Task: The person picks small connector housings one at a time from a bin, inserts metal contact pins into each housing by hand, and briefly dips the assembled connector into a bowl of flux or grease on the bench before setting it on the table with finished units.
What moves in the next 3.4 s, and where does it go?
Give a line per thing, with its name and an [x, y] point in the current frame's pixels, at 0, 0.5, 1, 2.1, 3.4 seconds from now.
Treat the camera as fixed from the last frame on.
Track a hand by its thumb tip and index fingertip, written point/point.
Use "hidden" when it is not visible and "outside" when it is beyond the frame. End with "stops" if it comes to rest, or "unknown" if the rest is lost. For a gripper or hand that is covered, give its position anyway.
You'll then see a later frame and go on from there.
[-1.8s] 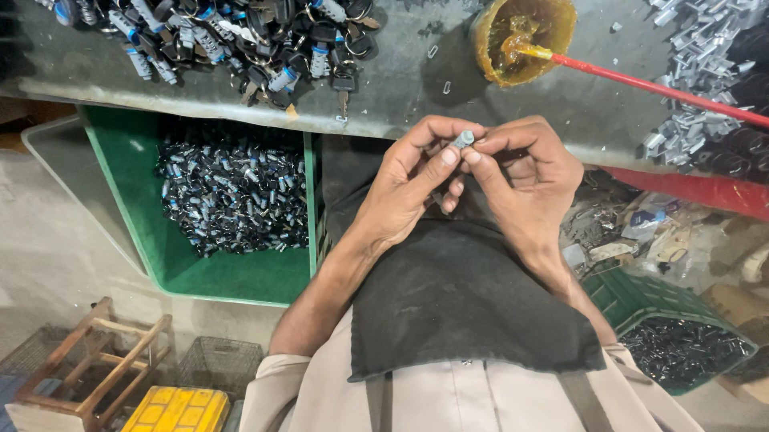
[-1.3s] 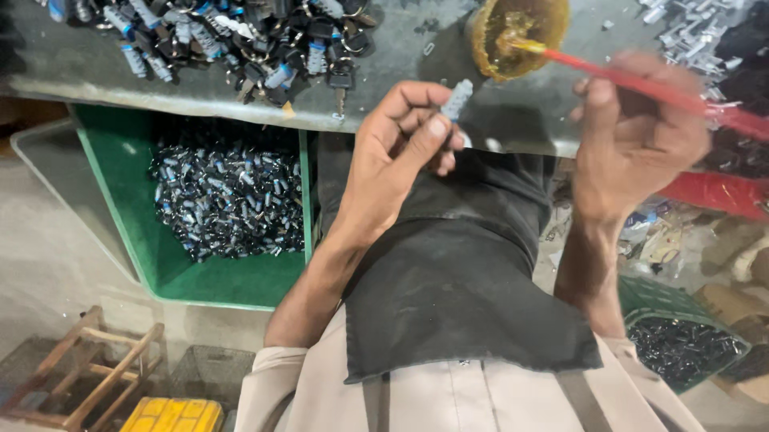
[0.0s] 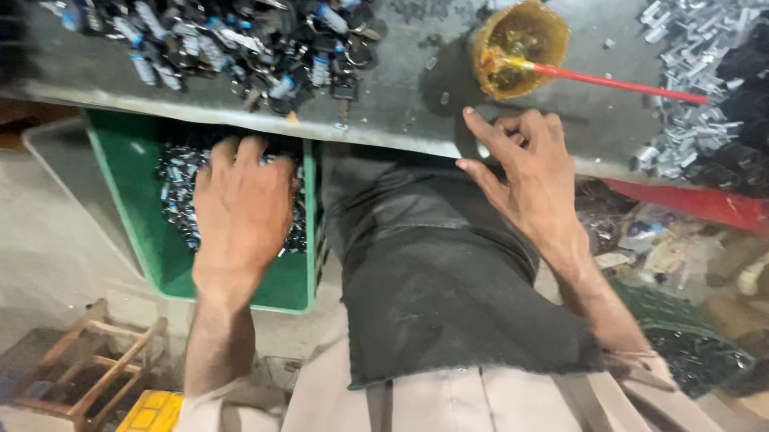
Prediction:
red-handled grease brush: [601, 80] [601, 80] [601, 80] [655, 76] [654, 74]
grey-blue lock cylinder with key: hidden hidden [439, 143] [470, 127] hidden
left hand: [299, 190]/[293, 178] outside [431, 151]/[443, 121] [451, 143]/[458, 122] outside
right hand: [464, 167]/[469, 116] [481, 177]/[486, 166] [475, 163]/[488, 153] [639, 89]/[646, 75] [538, 168]/[540, 140]

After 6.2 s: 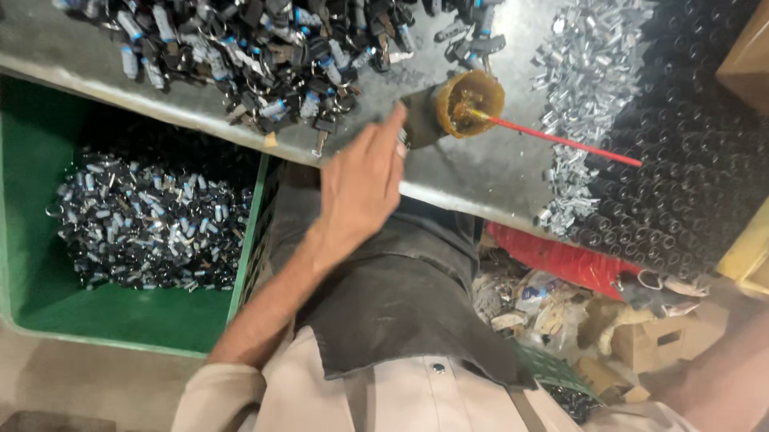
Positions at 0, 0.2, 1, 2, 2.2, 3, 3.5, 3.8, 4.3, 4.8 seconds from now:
grey-blue lock cylinder with key: [401, 138] [399, 160] [389, 240] [374, 219] [379, 222] [374, 222] [368, 217] [371, 221] [358, 211] [368, 212]
bunch of tiny metal pins: hidden hidden [432, 165] [432, 166] [432, 166] [411, 164] [405, 165] [425, 171] stops
left hand: [407, 149]/[411, 110] [387, 183]/[410, 143] [384, 249]/[408, 227] [375, 228]/[392, 203] [377, 230]/[394, 205] [373, 232]/[389, 204] [369, 225]/[384, 196] [374, 225]/[387, 207] [369, 212]/[372, 205] [375, 219]/[385, 204]

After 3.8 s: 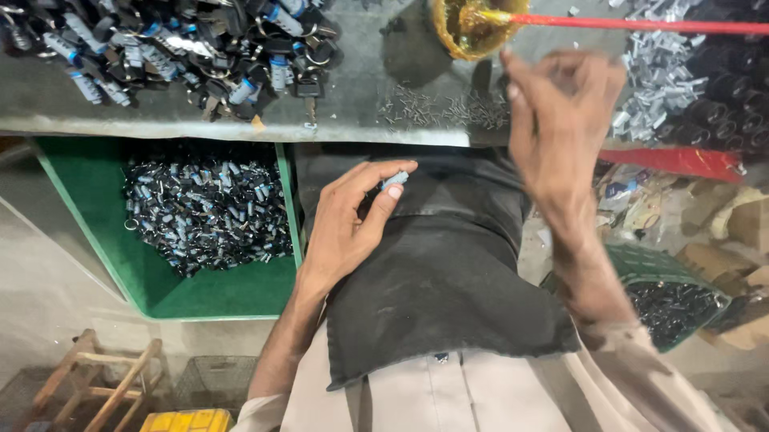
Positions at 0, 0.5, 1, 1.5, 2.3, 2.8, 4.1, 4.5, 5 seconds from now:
red-handled grease brush: [619, 24] [619, 24] [619, 24] hidden hidden hidden [612, 32] [630, 33] [602, 24]
grey-blue lock cylinder with key: [394, 182] [375, 178] [387, 177] [443, 157] [449, 165] [449, 162] [436, 73] [443, 77] hidden
left hand: [398, 187]/[409, 162] [387, 176]/[390, 166] [396, 183]/[405, 162] [436, 166]/[445, 145] [443, 174]/[454, 157] [441, 172]/[454, 155] [415, 93]/[430, 81] [412, 97]/[431, 87] [231, 213]/[220, 202]
right hand: [504, 93]/[498, 65] [535, 81]/[531, 47] [552, 157]/[562, 105] [458, 175]/[468, 167] [462, 177]/[472, 171] [461, 174]/[476, 171] [651, 56]/[653, 36] [655, 52]/[649, 37] [405, 147]/[397, 115]

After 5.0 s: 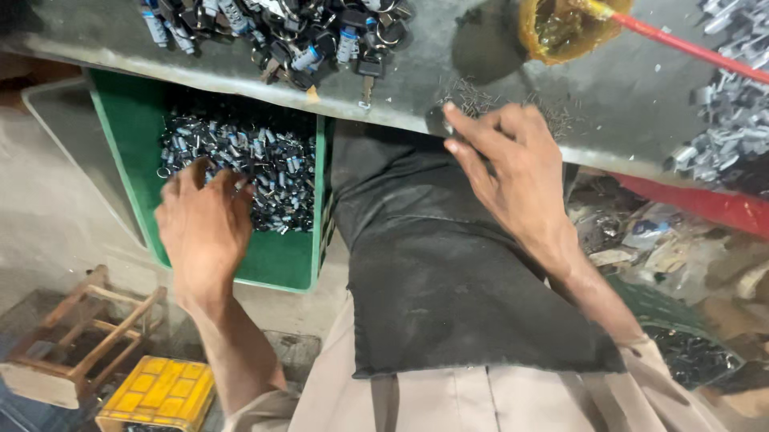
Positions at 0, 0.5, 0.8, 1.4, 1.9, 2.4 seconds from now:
red-handled grease brush: [697, 50] [697, 50] [697, 50] [697, 50] [697, 50] [691, 83]
grey-blue lock cylinder with key: hidden hidden [284, 69] [451, 145] [475, 128] [518, 60]
left hand: [266, 178]/[257, 165] [365, 56]/[343, 33] [316, 78]/[290, 70] [439, 156]/[456, 139] [461, 148]/[471, 120] [488, 70]/[514, 58]
right hand: [452, 143]/[452, 110] [419, 137]/[424, 90] [420, 137]/[419, 120] [461, 160]/[477, 157] [620, 102]/[669, 65] [761, 98]/[749, 89]

